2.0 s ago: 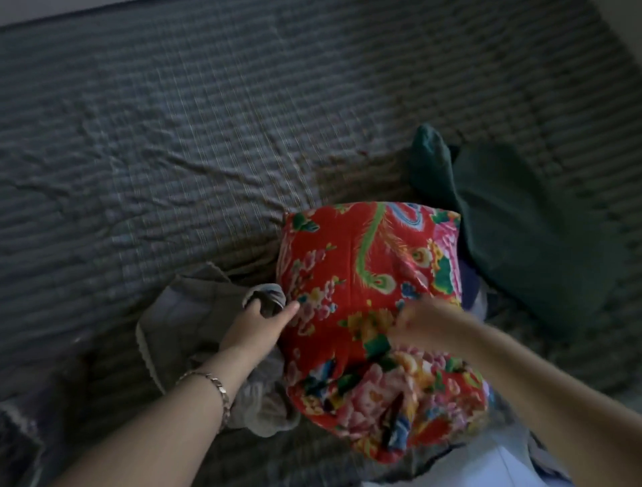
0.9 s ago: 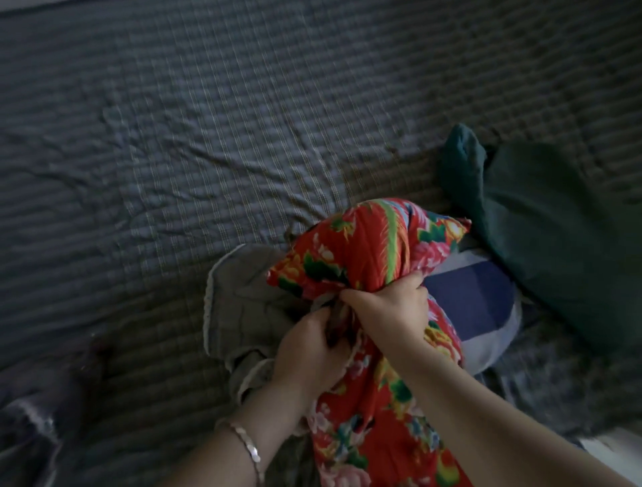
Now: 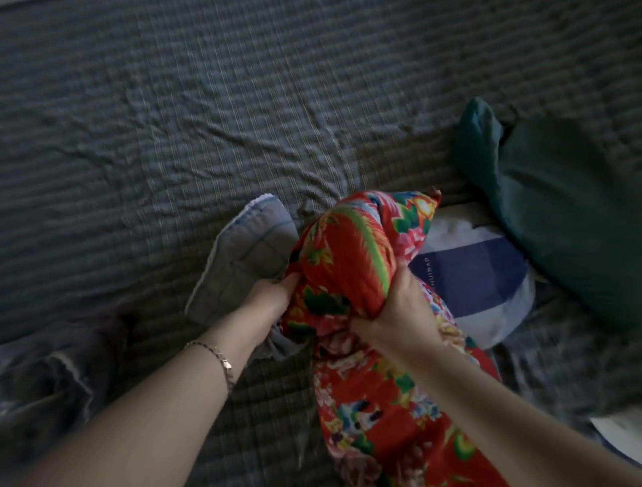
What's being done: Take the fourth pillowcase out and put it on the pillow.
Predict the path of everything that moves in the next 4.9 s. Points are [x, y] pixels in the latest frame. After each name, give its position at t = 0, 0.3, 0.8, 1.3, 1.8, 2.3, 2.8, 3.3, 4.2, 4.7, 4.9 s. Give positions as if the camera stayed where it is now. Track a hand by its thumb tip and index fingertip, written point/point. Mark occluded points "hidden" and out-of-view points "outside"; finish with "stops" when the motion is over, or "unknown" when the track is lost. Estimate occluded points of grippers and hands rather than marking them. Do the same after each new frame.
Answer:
red floral pillow: [366, 351] [355, 306] [371, 358] [303, 413] [344, 422] [320, 417] [332, 386] [318, 409] [344, 401] [335, 406] [343, 377]
grey checked lace-trimmed pillowcase: [246, 266] [258, 269] [220, 272] [236, 240] [222, 262] [233, 278] [227, 265] [247, 267] [308, 254] [264, 255] [254, 244]
left hand: [300, 268]/[292, 287] [300, 269]/[295, 284] [169, 230]/[177, 177] [194, 269]/[219, 209] [222, 350]/[283, 352] [108, 312]/[118, 285] [178, 386]/[169, 338] [174, 249]/[190, 273] [250, 324]/[245, 304] [255, 319]/[257, 318] [272, 297]/[263, 282]
right hand: [347, 316]/[393, 250] [312, 320]/[400, 261] [378, 343]/[358, 276] [297, 388]/[244, 338] [304, 343]/[263, 259] [305, 364]/[290, 297] [320, 312]/[329, 276] [288, 335]/[287, 295] [340, 283]/[344, 268] [261, 343]/[273, 301] [311, 331]/[345, 276]

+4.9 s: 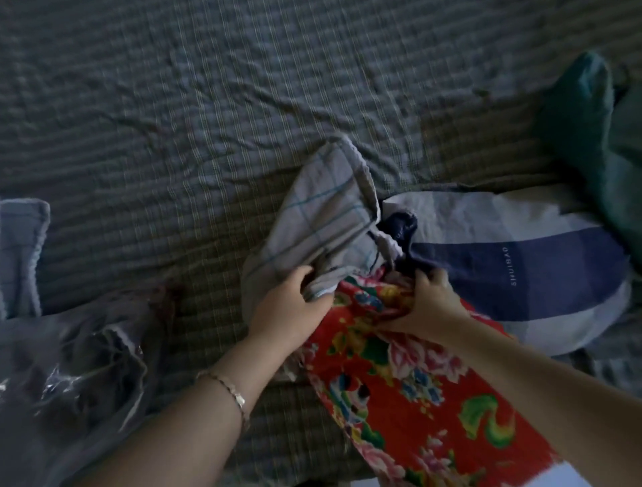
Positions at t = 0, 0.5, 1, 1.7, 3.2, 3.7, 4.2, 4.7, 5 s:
red floral pillow: [406, 377] [410, 393] [409, 390] [393, 401] [480, 387] [448, 400] [420, 417] [391, 436] [369, 420]
grey checked lace-trimmed pillowcase: [316, 226] [341, 211] [376, 228] [402, 247] [445, 251] [446, 256] [420, 312] [375, 330] [370, 315]
left hand: [336, 286]/[324, 268] [374, 252]/[370, 219] [423, 254]/[432, 275] [463, 306]/[465, 291] [366, 351]/[387, 349] [342, 305]/[356, 303] [400, 416]/[374, 420] outside outside
right hand: [372, 324]/[408, 265] [383, 325]/[383, 314] [390, 303]/[388, 307] [452, 301]/[451, 301] [366, 386]/[461, 340] [492, 400]/[489, 385] outside/[496, 463] [430, 421]/[453, 381] [440, 333]/[435, 301]

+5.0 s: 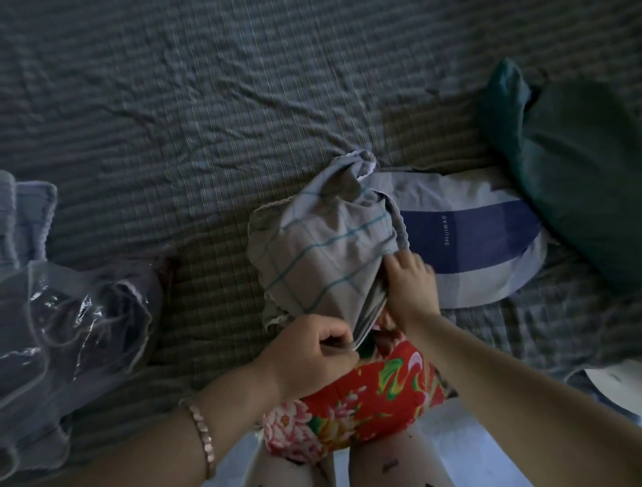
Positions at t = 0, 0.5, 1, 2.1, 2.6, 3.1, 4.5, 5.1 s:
grey checked lace-trimmed pillowcase: [326, 251] [347, 248] [314, 224] [314, 228] [305, 226] [314, 231] [310, 235] [311, 241]
left hand: [360, 349]/[341, 364] [332, 236]/[330, 215] [274, 211]/[274, 193] [275, 237]/[272, 239] [254, 231]/[250, 240] [244, 222]/[248, 222] [283, 219]/[275, 212] [282, 210]/[282, 208]
right hand: [384, 272]/[382, 250] [418, 321]/[407, 304] [396, 337]/[391, 323] [326, 219]/[332, 204] [333, 228]/[342, 228] [352, 254]/[345, 248] [355, 275]/[361, 276] [371, 249]/[368, 239]

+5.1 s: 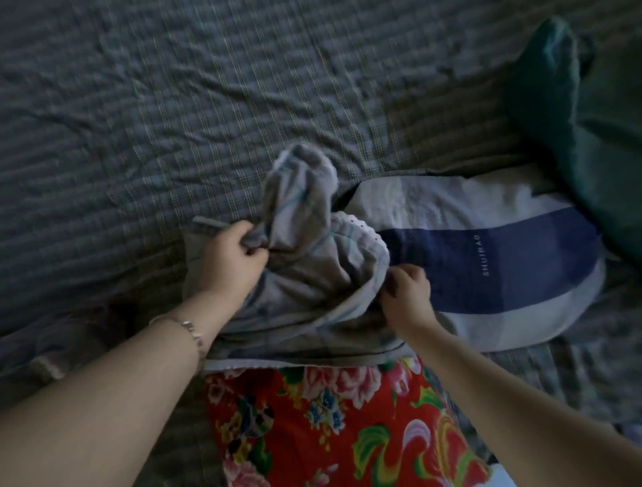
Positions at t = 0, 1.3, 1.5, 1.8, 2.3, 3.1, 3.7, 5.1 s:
red floral pillow: [341, 417] [341, 417] [341, 417] [341, 417] [361, 428] outside outside outside
grey checked lace-trimmed pillowcase: [301, 281] [322, 273] [318, 273] [311, 281] [310, 287] [284, 300] [264, 414] [280, 271]
left hand: [259, 244]/[258, 241] [279, 367]/[285, 337] [275, 333]/[283, 325] [240, 353]/[228, 341] [252, 373]/[270, 389] [242, 409]/[236, 403] outside [277, 319]/[287, 339]
right hand: [382, 285]/[376, 269] [385, 381]/[378, 373] [386, 368]/[372, 359] [389, 381]/[385, 347] [211, 464]/[307, 414] outside unknown

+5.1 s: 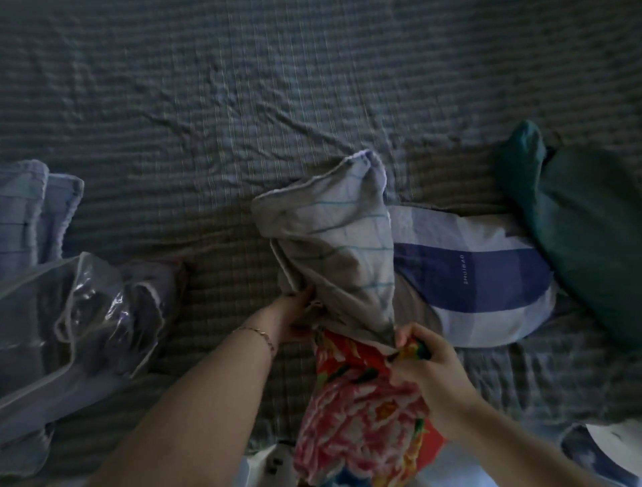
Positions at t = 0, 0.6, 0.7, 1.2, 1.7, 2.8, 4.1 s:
red floral pillow: [366, 402] [386, 376] [384, 364] [301, 383] [324, 418] stops
grey checked lace-trimmed pillowcase: [336, 241] [326, 235] [327, 231] [286, 247] [300, 268] [316, 271] [312, 297]
left hand: [320, 280]/[319, 301] [339, 305]/[354, 307] [320, 290]/[332, 290] [368, 339]/[351, 321] [273, 273]/[262, 256] [279, 298]/[275, 288] [267, 305]/[267, 305]
right hand: [385, 374]/[400, 356] [399, 326]/[394, 294] [414, 310]/[411, 281] [391, 347]/[391, 352] [336, 279]/[340, 263] [372, 324]/[367, 314] [325, 325]/[328, 335]

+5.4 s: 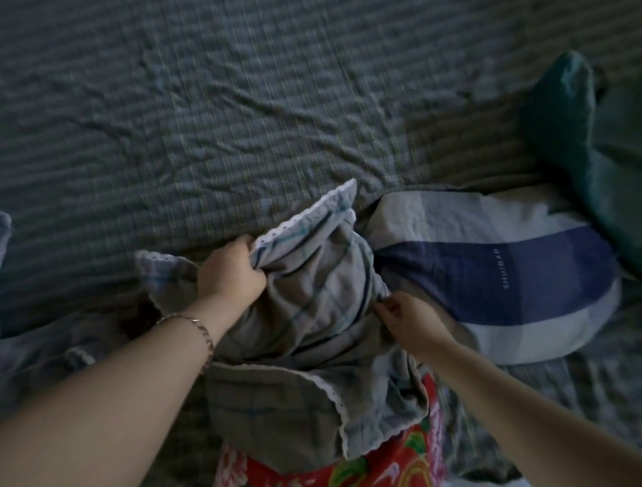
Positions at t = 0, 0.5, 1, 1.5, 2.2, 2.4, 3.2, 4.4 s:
grey checked lace-trimmed pillowcase: [306, 326] [309, 320] [311, 315] [322, 318] [331, 325] [330, 312] [302, 299] [276, 299]
left hand: [255, 263]/[255, 246] [216, 233]/[223, 225] [200, 240]/[208, 222] [333, 222]/[314, 215] [338, 220]/[328, 212] [307, 182]/[297, 179] [282, 423]/[263, 416] [245, 414]/[242, 383]
right hand: [375, 301]/[382, 308] [410, 319]/[421, 341] [408, 293]/[419, 323] [414, 348]/[418, 368] [423, 342]/[424, 369] [432, 342]/[425, 368] [330, 422]/[318, 409] [381, 351]/[382, 329]

